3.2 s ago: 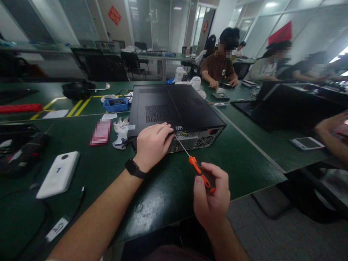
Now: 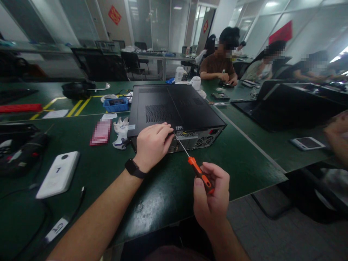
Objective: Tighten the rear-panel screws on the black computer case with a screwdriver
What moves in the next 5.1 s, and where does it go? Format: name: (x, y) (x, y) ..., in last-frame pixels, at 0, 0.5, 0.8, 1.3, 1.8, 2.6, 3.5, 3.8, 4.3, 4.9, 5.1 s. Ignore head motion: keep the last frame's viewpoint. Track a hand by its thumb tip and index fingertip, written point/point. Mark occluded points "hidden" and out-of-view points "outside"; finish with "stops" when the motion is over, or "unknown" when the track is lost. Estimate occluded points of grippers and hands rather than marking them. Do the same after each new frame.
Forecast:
right hand: (198, 178)/(204, 163) (199, 176)/(204, 164) (202, 174)/(204, 164) (200, 174)/(200, 166) (198, 175)/(199, 167) (198, 175)/(198, 167) (198, 175)/(202, 169) (197, 179)/(200, 171) (200, 176)/(201, 166) (202, 175)/(203, 165) (200, 178)/(203, 165)

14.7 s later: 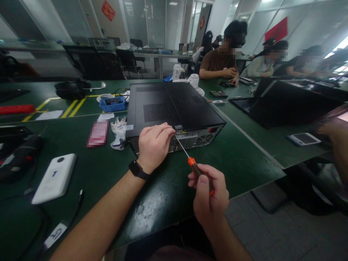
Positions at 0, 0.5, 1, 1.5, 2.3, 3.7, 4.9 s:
orange and black screwdriver: (194, 165) (192, 166) (191, 166) (192, 166) (204, 172) (186, 179) (179, 189)
left hand: (172, 134)/(175, 133) (173, 133)/(175, 133) (172, 133)/(175, 133) (172, 134)/(175, 134) (165, 147)/(168, 146) (167, 181)/(170, 184) (132, 155)/(122, 145)
right hand: (199, 177)/(199, 166) (196, 178)/(197, 166) (195, 179)/(195, 168) (199, 180)/(197, 168) (216, 172)/(211, 172) (195, 189)/(189, 180) (202, 173)/(205, 163)

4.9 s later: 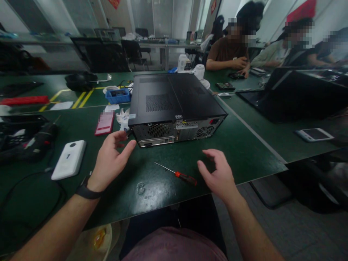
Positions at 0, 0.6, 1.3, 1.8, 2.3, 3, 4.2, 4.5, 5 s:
black computer case: (173, 104) (172, 106) (182, 108) (234, 112) (249, 105) (253, 103) stops
right hand: (200, 161)/(203, 152) (220, 109)/(217, 110) (235, 116)/(231, 116) (292, 130)/(287, 131) (295, 114)/(302, 113) (266, 121)/(279, 105) (268, 122)/(279, 108) (273, 118)/(277, 109) (280, 121)/(281, 111)

